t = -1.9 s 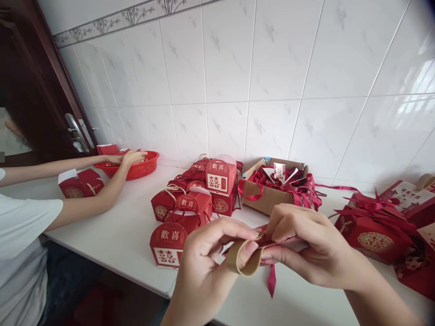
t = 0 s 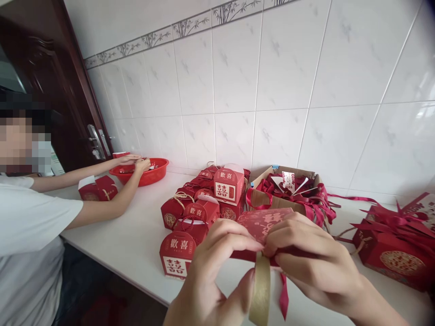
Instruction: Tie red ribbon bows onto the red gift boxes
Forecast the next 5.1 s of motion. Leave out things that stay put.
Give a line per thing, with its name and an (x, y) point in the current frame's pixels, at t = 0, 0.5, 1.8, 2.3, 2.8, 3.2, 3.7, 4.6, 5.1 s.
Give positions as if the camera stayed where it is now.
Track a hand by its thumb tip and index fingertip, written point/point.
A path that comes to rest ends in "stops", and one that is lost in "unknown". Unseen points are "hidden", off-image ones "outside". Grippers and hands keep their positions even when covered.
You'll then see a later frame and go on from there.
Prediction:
small red gift pouch with gold loop handle: (264, 226) (263, 231) (267, 241) (265, 247) (377, 177) (339, 206) stops
red gift box with rounded flaps: (228, 184) (228, 184) (228, 184) (228, 184) (228, 184) (228, 184) (228, 184) (243, 229) (251, 248)
left hand: (259, 272)/(263, 254) (255, 269)/(262, 255) (256, 252)/(264, 256) (249, 231)/(249, 221) (269, 234)/(263, 222) (270, 238)/(269, 227) (268, 262)/(266, 246) (239, 258)/(238, 268) (245, 241)/(245, 236)
right hand: (280, 254)/(277, 279) (283, 249)/(276, 268) (278, 252)/(280, 262) (266, 233)/(279, 239) (413, 167)/(424, 179) (351, 187)/(359, 185) unknown

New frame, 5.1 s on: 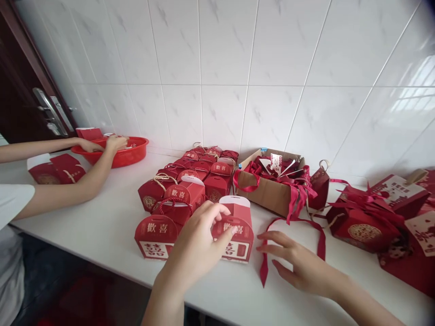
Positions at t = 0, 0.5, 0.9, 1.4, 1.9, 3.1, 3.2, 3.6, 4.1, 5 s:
red gift box with rounded flaps: (235, 230) (235, 223) (242, 221) (243, 224) (244, 225) (249, 227) (249, 227) (246, 226) (246, 226) (256, 239)
red satin ribbon: (299, 220) (282, 230) (328, 227) (307, 265) (313, 279) (316, 283) (314, 284) (303, 270) (279, 259) (295, 248)
left hand: (229, 225)/(229, 219) (230, 210)/(224, 196) (233, 203)/(221, 188) (233, 206)/(225, 188) (235, 207)/(227, 187) (251, 214)/(257, 210) (251, 214)/(258, 210) (248, 213)/(254, 214) (243, 203)/(241, 191) (247, 204)/(246, 210)
right hand: (278, 258)/(260, 252) (282, 231)/(284, 238) (347, 167)/(348, 182) (275, 207)/(298, 215) (271, 212)/(292, 218) (270, 214)/(292, 219) (270, 214)/(292, 218) (261, 210)/(278, 222) (264, 198)/(264, 204) (259, 201)/(270, 213)

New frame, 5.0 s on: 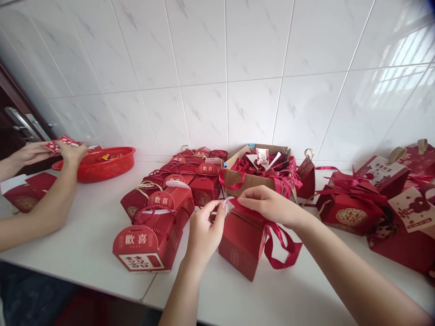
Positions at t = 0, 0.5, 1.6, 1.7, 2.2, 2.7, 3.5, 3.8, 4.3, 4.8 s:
red gift box with rounded flaps: (241, 239) (243, 245) (246, 249) (246, 249) (245, 250) (244, 248) (242, 244) (240, 242) (241, 242) (244, 241)
red satin ribbon: (277, 244) (281, 248) (282, 253) (282, 252) (281, 250) (273, 237) (258, 225) (242, 219) (241, 217) (242, 215)
left hand: (227, 205)/(229, 210) (226, 205)/(228, 206) (227, 208)/(229, 217) (229, 209)/(230, 216) (227, 205)/(231, 209) (218, 202)/(218, 208) (225, 206)/(227, 217) (221, 207)/(225, 217) (221, 209)/(217, 220) (220, 212)/(207, 226)
right hand: (237, 200)/(249, 212) (235, 206)/(250, 214) (239, 214)/(249, 219) (240, 214)/(247, 220) (240, 213)/(254, 216) (236, 202)/(245, 215) (267, 233)/(267, 229) (273, 226)/(273, 225) (270, 218)/(267, 217) (263, 208)/(274, 221)

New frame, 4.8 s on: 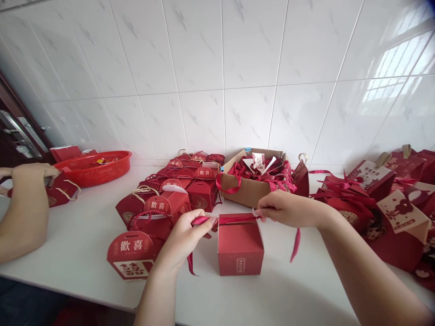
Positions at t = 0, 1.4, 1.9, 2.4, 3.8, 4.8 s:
red gift box with rounded flaps: (240, 244) (248, 218) stops
red satin ribbon: (238, 219) (238, 218) (233, 223) (234, 221) (253, 203) (246, 196)
left hand: (217, 216)/(204, 230) (176, 200)/(176, 205) (161, 198)/(178, 193) (170, 160)/(211, 170) (238, 143)/(228, 122) (228, 142)/(226, 144)
right hand: (258, 212)/(270, 224) (295, 203)/(315, 214) (291, 194)/(292, 210) unknown

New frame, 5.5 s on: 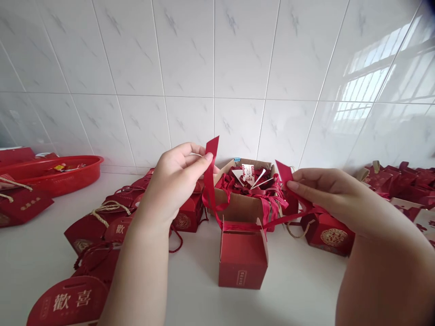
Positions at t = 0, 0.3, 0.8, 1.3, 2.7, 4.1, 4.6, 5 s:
red satin ribbon: (241, 226) (244, 228) (243, 228) (238, 229) (236, 227) (245, 178) (240, 182) (236, 189)
left hand: (217, 156)/(215, 161) (217, 154)/(214, 162) (212, 148)/(208, 152) (211, 143)/(206, 151) (205, 140)/(201, 148) (255, 172)/(240, 175) (249, 179)/(240, 177) (236, 184)/(242, 185)
right hand: (286, 187)/(294, 203) (288, 179)/(292, 195) (288, 154)/(280, 162) (283, 154)/(279, 157) (285, 155)/(281, 157) (253, 167)/(246, 186) (249, 168)/(244, 186) (250, 189)/(246, 203)

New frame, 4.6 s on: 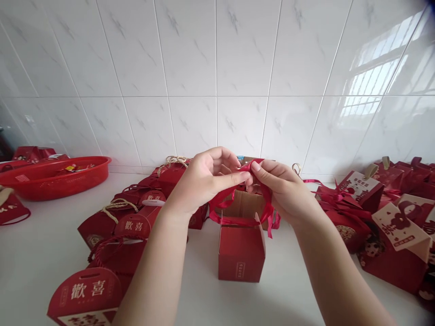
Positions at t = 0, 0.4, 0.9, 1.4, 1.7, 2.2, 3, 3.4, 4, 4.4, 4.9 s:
red gift box with rounded flaps: (241, 250) (241, 250) (241, 250) (241, 250) (241, 250) (239, 250) (238, 250) (241, 250) (246, 255) (260, 275) (245, 284)
red satin ribbon: (245, 177) (240, 184) (240, 182) (243, 182) (234, 212) (237, 218) (237, 219) (241, 219) (242, 222) (251, 228) (240, 243)
left hand: (253, 173)/(244, 171) (240, 179)/(246, 180) (242, 187)/(243, 189) (231, 198)/(224, 193) (191, 214)/(183, 208) (192, 247)/(187, 243) (201, 287)/(203, 280) (199, 276)/(191, 258) (188, 260)/(166, 234) (194, 220)/(185, 187) (220, 242)/(205, 209)
right hand: (253, 162)/(248, 180) (254, 183)/(251, 198) (252, 186)/(245, 197) (261, 169)/(250, 176) (296, 201)/(291, 210) (295, 243)/(296, 253) (287, 244)/(295, 252) (301, 234)/(309, 244) (310, 226)/(315, 232) (324, 199)/(329, 209) (299, 221)/(311, 233)

